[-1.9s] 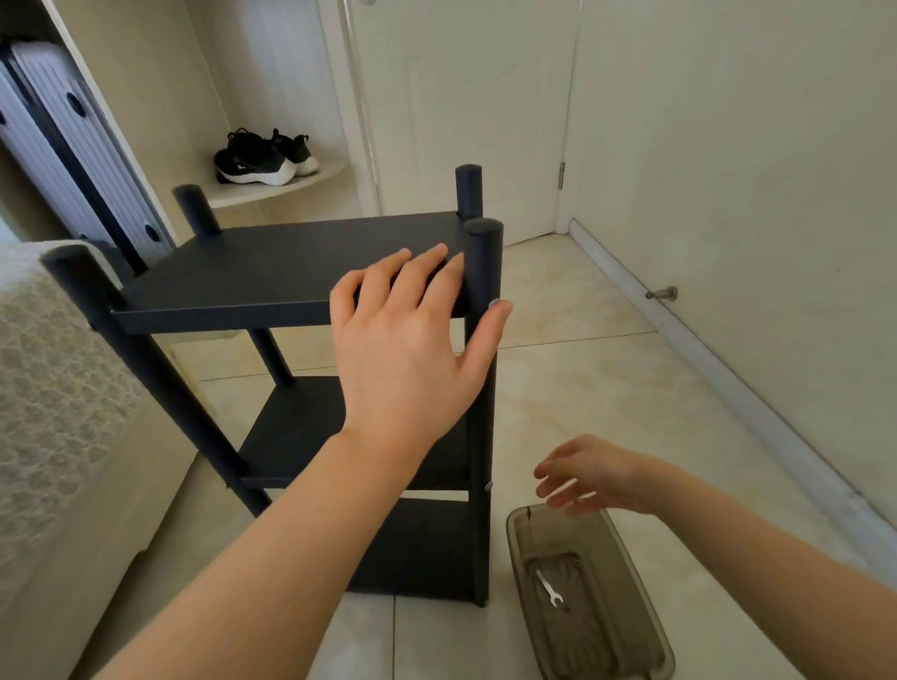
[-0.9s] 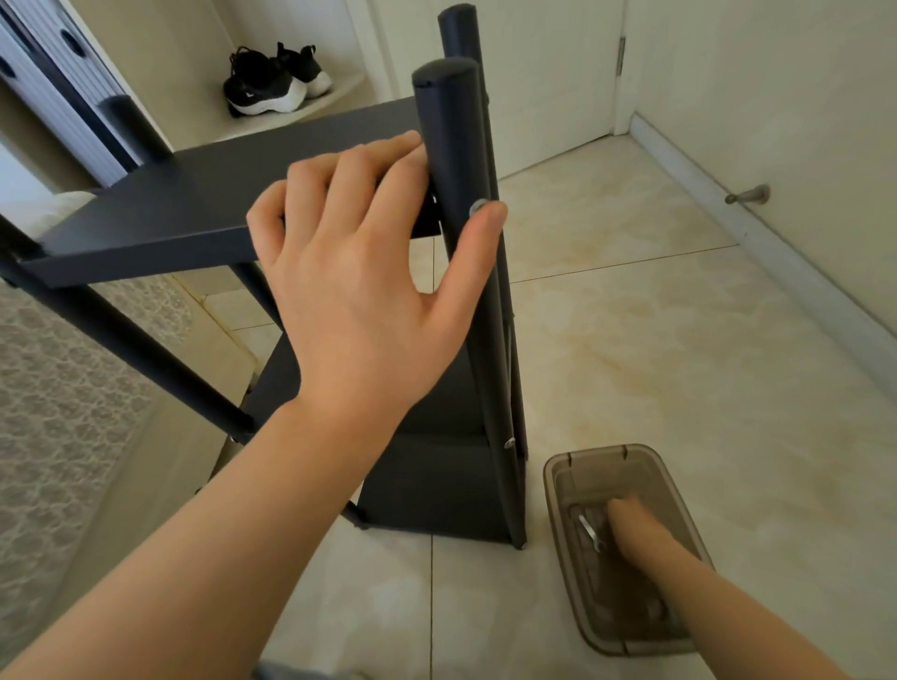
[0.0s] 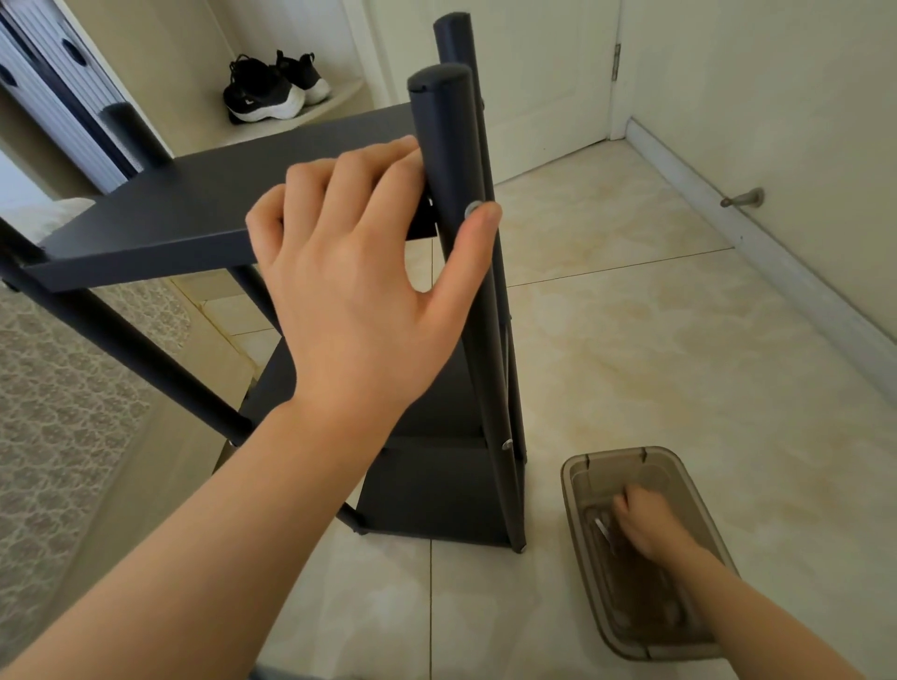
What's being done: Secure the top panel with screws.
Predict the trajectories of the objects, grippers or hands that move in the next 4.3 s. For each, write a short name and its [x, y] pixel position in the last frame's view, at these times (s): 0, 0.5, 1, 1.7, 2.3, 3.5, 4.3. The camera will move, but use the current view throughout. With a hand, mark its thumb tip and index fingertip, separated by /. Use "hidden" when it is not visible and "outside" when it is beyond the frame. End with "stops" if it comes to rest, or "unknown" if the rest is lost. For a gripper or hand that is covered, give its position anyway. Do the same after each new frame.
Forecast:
black three-tier shelf rack: [364, 351] [287, 355] [282, 354] [217, 372] [320, 408] [311, 461] [274, 451]
left hand: [472, 187]/[429, 185] [489, 180]/[443, 148] [404, 138]/[368, 102] [5, 114]/[41, 149] [141, 434]/[167, 426] [189, 527]/[184, 512] [189, 533]/[179, 534]
right hand: [618, 494]/[621, 508] [539, 395]/[517, 415] [500, 349]/[483, 367] [380, 243]/[369, 262] [379, 320]/[382, 334] [221, 413]/[237, 415] [174, 410]/[194, 419]

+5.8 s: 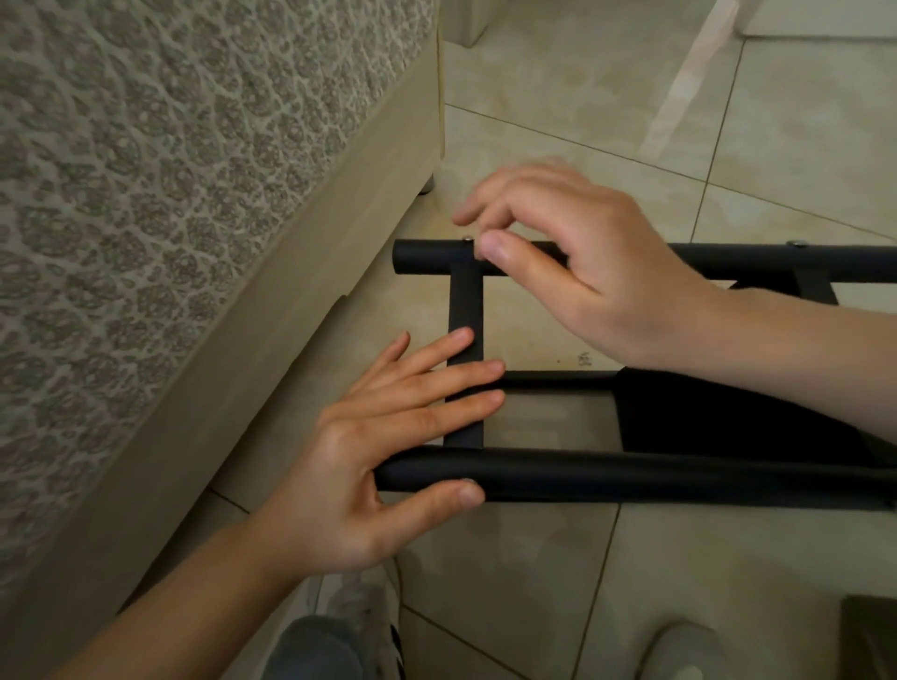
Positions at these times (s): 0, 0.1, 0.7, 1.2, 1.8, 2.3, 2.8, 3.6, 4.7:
black three-tier shelf rack: [715, 414] [704, 418] [728, 354] [735, 356] [741, 382] [739, 382] [745, 385] [736, 387] [733, 388]
small metal nut: hidden [504, 284] [487, 439] hidden hidden hidden hidden hidden hidden
right hand: [485, 231]/[482, 248] [507, 277]/[493, 284] [484, 438]/[475, 437] [465, 435]/[456, 441] [470, 445]/[452, 451] [468, 443]/[453, 457] [463, 436]/[458, 448] [466, 443]/[466, 454] [478, 454]/[456, 458]

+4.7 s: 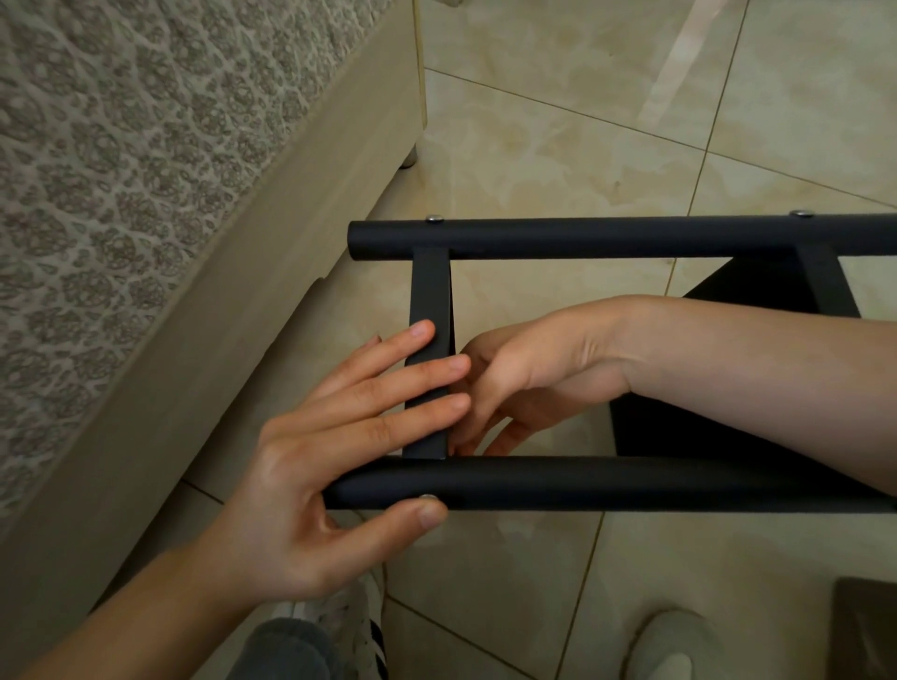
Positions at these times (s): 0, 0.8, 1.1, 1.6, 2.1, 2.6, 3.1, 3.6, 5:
black three-tier shelf rack: [729, 379] [726, 377] [737, 389] [779, 426] outside outside hidden hidden hidden
left hand: [453, 476]/[454, 389] [460, 466]/[452, 385] [462, 469]/[461, 378] [476, 476]/[381, 347] [437, 428]/[397, 335] unknown
right hand: [448, 450]/[426, 454] [447, 445]/[415, 457] [478, 437]/[444, 447] [543, 481]/[486, 433] [622, 448]/[542, 406] [747, 320]/[671, 142] unknown

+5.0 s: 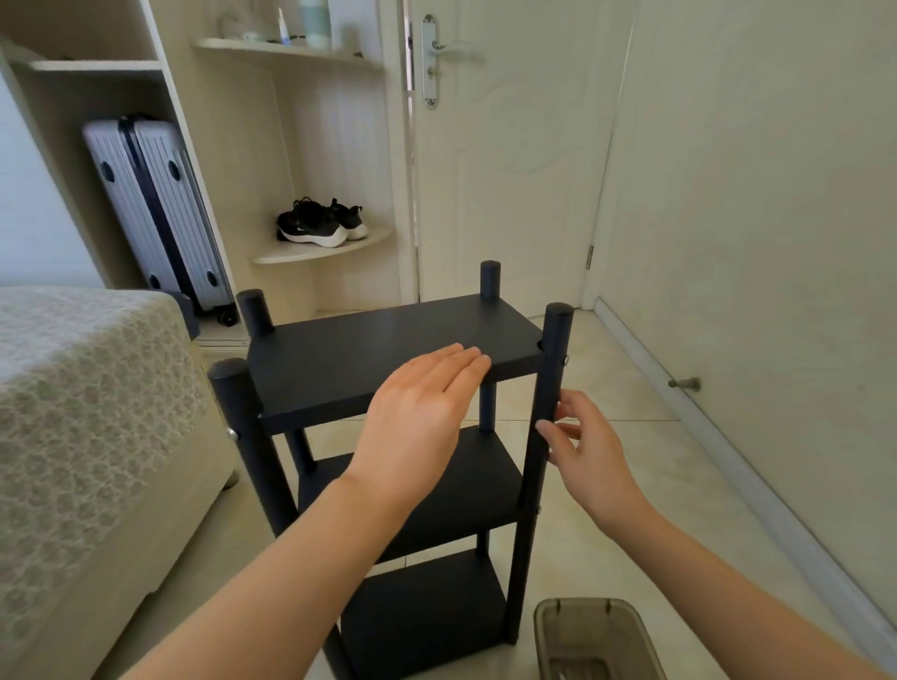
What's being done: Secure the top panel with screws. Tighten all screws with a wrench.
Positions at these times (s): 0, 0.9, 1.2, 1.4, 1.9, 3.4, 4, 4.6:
black three-tier shelf rack: [428, 498] [396, 513] [385, 513] [381, 509] [396, 507] [423, 487] [439, 485] [451, 487]
left hand: [448, 409]/[476, 363] [285, 531]/[269, 538] [291, 530]/[289, 478] [298, 531]/[303, 486] [341, 509]/[338, 451] [427, 408]/[403, 356] [444, 409]/[434, 392] [447, 412]/[447, 410]
right hand: [539, 416]/[543, 392] [443, 436]/[443, 393] [401, 418]/[388, 375] [401, 413]/[387, 375] [437, 376]/[433, 333] [543, 520]/[539, 511] [569, 672]/outside [561, 678]/outside

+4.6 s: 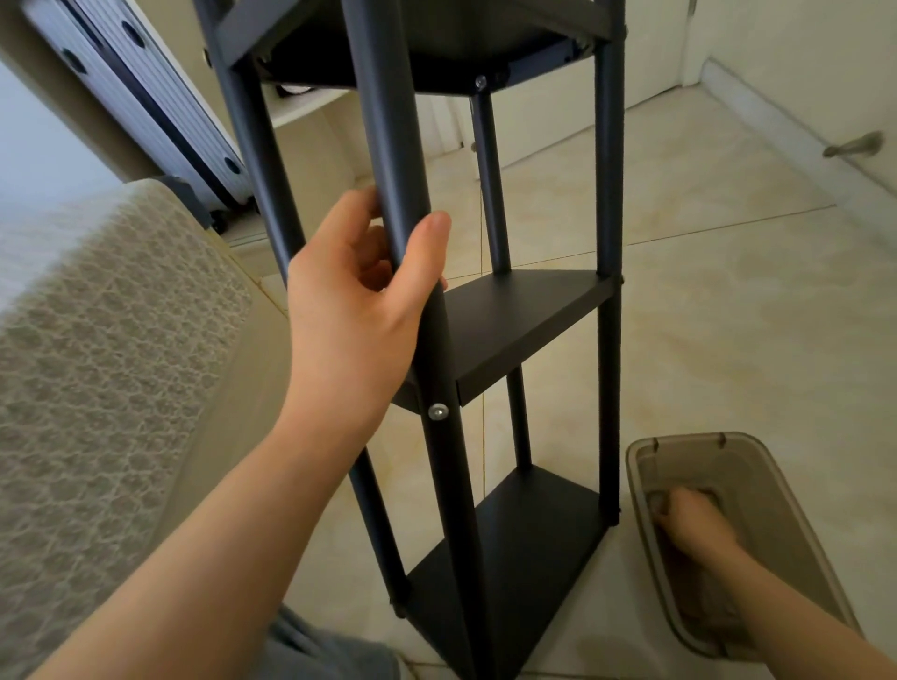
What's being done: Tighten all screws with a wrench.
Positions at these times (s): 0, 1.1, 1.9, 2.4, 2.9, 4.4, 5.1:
black three-tier shelf rack: [462, 329] [447, 339] [430, 322] [397, 320] [376, 325] [347, 346] [337, 336]
small silver wrench: hidden [653, 434] [415, 122] [362, 111] [300, 104] [237, 101] [252, 99]
left hand: [434, 213]/[433, 210] [426, 232]/[400, 202] [368, 238]/[346, 216] [341, 239]/[294, 199] [312, 261]/[272, 223] [291, 269]/[254, 241] [288, 265]/[253, 235]
right hand: [663, 508]/[669, 521] [666, 410]/[660, 423] [451, 157]/[416, 133] [366, 134]/[357, 129] [326, 131]/[312, 144] [250, 126]/[248, 139] [269, 128]/[258, 173]

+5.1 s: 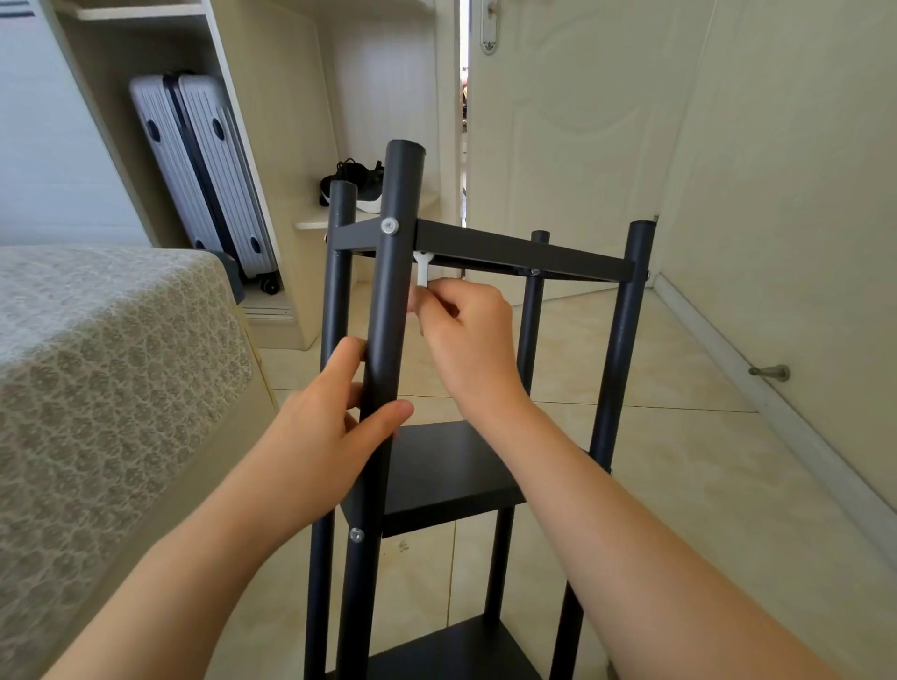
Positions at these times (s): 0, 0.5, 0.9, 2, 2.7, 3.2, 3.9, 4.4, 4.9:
black three-tier shelf rack: [442, 470] [457, 477] [457, 478] [466, 479] [451, 479] [452, 476] [469, 482] [458, 467] [465, 476]
small silver wrench: [423, 272] [435, 270] [434, 268] [446, 271] [427, 267] [503, 308] [597, 359] [647, 343] [628, 344]
left hand: [413, 398]/[392, 368] [416, 405]/[396, 377] [421, 415]/[404, 377] [415, 412]/[404, 370] [410, 414]/[400, 373] [409, 414]/[401, 373] [396, 407]/[381, 361] [362, 383]/[342, 345] [339, 376]/[331, 348]
right hand: [416, 287]/[403, 319] [427, 284]/[424, 329] [422, 280]/[414, 314] [435, 287]/[438, 333] [417, 279]/[407, 314] [419, 267]/[405, 289] [582, 378]/[575, 392] [627, 357]/[609, 365] [610, 359]/[594, 367]

